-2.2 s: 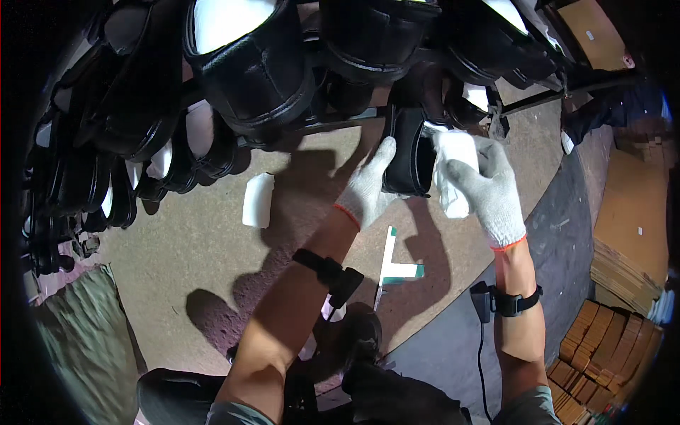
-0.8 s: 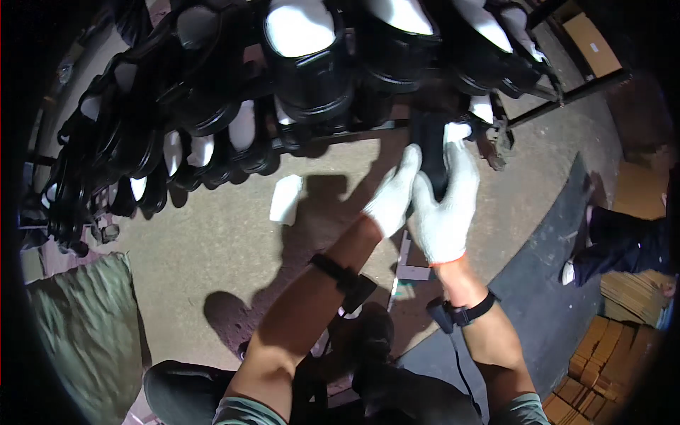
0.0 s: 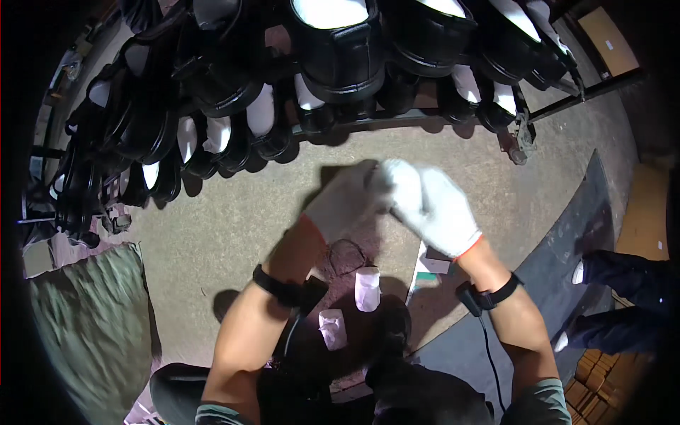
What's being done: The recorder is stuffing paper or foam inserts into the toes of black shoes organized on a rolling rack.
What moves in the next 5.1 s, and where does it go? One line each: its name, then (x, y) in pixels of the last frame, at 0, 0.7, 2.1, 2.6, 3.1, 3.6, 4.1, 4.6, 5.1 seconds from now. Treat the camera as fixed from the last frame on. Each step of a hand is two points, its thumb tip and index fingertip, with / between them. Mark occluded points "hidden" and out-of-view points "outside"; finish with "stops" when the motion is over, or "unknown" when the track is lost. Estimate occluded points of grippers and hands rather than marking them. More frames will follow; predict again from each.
white foam insert: (398, 184) (423, 89) hidden (417, 97) stops
white foam insert: (368, 289) (368, 289) (368, 289) (360, 289) (429, 177) (365, 116) (359, 94) (375, 88) hidden
white foam insert: (333, 329) (333, 329) (333, 329) (319, 325) (346, 139) (312, 180) (319, 172) (334, 167) (325, 172)
left hand: (393, 184)/(391, 171) (418, 147)/(416, 133) (422, 148)/(416, 126) (342, 328)/(334, 307) (401, 166)/(390, 104) (374, 168)/(373, 152) (387, 156)/(388, 132) (407, 163)/(410, 139) (394, 159)/(397, 147)
right hand: (411, 199)/(411, 169) (417, 110)/(424, 92) (422, 103)/(431, 95) (354, 304)/(354, 287) (434, 152)/(432, 119) (370, 78)/(372, 95) (380, 96)/(370, 84) (386, 77)/(387, 70) (376, 100)/(373, 93)

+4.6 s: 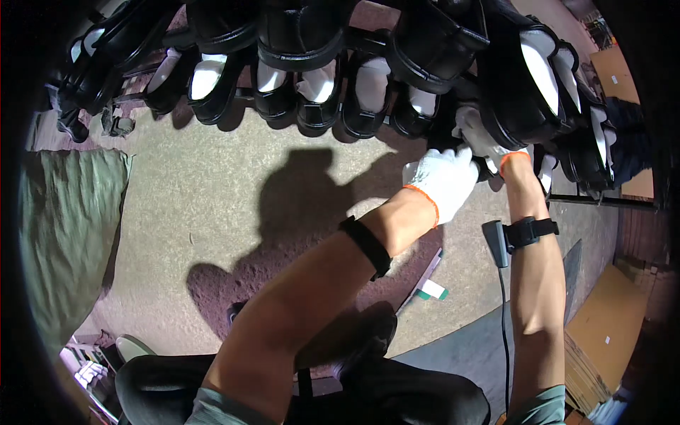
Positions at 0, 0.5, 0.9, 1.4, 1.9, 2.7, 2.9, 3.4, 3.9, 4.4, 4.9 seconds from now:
white foam insert: (412, 172) (404, 173) (412, 181) (447, 199) (611, 320) hidden hidden hidden hidden hidden hidden
left hand: (454, 192)/(462, 172) (442, 183)/(446, 173) (438, 182)/(436, 171) (460, 190)/(466, 173) (501, 196)/(474, 119) (431, 79)/(414, 73) (423, 75)/(412, 76) (418, 48)/(418, 31) unknown
right hand: (464, 112)/(466, 107) (451, 128)/(445, 119) (435, 130)/(439, 114) (456, 129)/(456, 130) (481, 257)/(499, 145) (405, 0)/(409, 9) outside (420, 9)/(426, 13) unknown

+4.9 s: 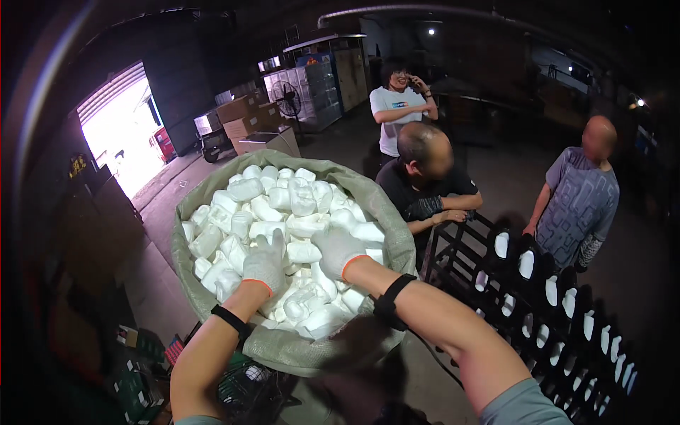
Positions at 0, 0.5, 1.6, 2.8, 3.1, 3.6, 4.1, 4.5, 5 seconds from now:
white foam insert: hidden (387, 262) (477, 385) (493, 353) stops
white foam insert: hidden (380, 316) (467, 386) (468, 360) (468, 360) (469, 359) (468, 357) (467, 359) (482, 349)
left hand: (283, 273)/(276, 233) (411, 359)/(386, 289) (463, 389)/(479, 375) (472, 377)/(475, 373) (471, 376)/(475, 370) (473, 375)/(477, 368) (473, 376)/(478, 369) (464, 358)/(471, 357) (466, 365)/(466, 361)
right hand: (327, 258)/(318, 243) (426, 310)/(404, 282) (476, 389)/(484, 379) (487, 356)/(490, 357) (489, 353)/(493, 352) (490, 355)/(494, 354) (493, 356)/(493, 354) (464, 372)/(477, 359) (484, 350)/(484, 347)

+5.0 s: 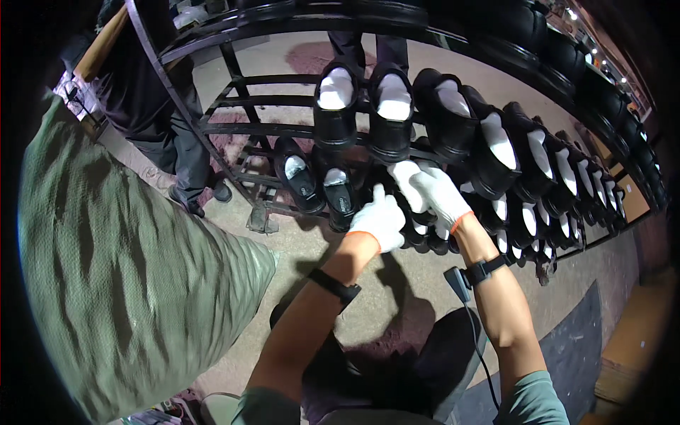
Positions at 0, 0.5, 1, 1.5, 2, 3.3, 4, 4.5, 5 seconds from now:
white foam insert: (407, 183) (385, 180) (388, 182) (386, 180) hidden (392, 173) hidden hidden hidden
white foam insert: (393, 240) (382, 228) (371, 215) (364, 220) (361, 230) (339, 179) (351, 171) hidden hidden
left hand: (397, 234)/(392, 226) (390, 236)/(385, 227) (394, 236)/(395, 227) (394, 233)/(393, 219) (366, 229)/(364, 220) (347, 220)/(346, 220) (349, 203)/(349, 187) (250, 332)/(238, 295) unknown
right hand: (413, 178)/(408, 177) (384, 184)/(388, 185) (381, 178)/(385, 178) (386, 183)/(388, 180) (382, 188)/(384, 175) (330, 182)/(342, 176) (355, 164)/(364, 169) (316, 202)/(322, 195) (258, 199)/(260, 190)

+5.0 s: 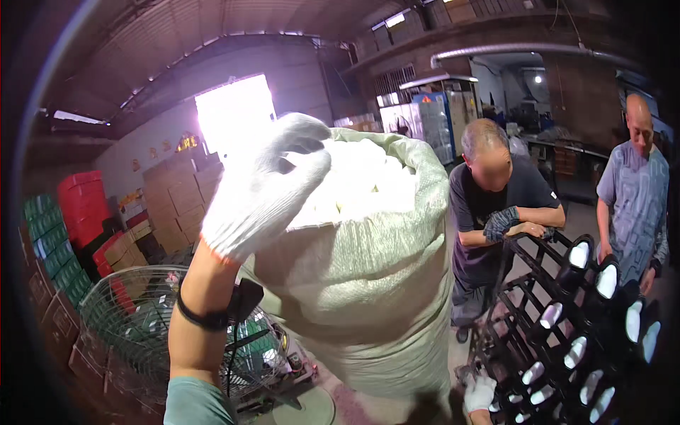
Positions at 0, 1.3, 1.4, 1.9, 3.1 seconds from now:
white foam insert: hidden outside outside (493, 413) (494, 388)
left hand: (323, 166)/(317, 134) outside/(469, 423) outside (476, 404)/(491, 388) (475, 408)/(475, 407)
right hand: (473, 383)/(476, 380) outside/(479, 424) outside (496, 409)/(504, 406) (500, 382)/(500, 387)

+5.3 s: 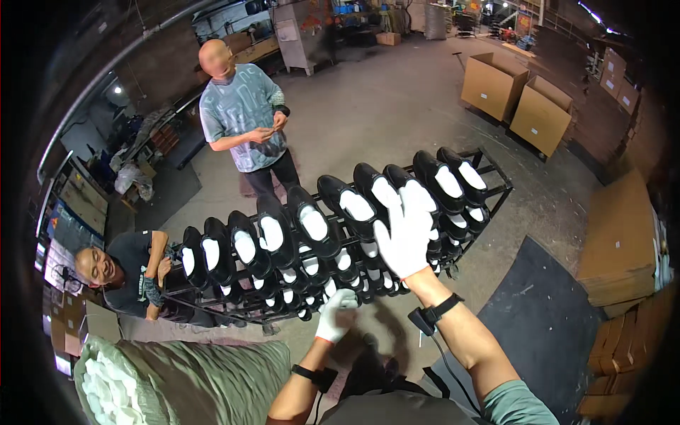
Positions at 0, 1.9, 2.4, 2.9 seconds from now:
rolling rack of black shoes: (340, 244) (351, 239) (340, 264) (379, 285)
left hand: (346, 303)/(351, 294) (363, 235)/(365, 235) (378, 252)/(382, 257) (400, 299)/(396, 296)
right hand: (379, 224)/(393, 193) (498, 167)/(501, 166) (466, 163)/(467, 158) (445, 158)/(442, 155)

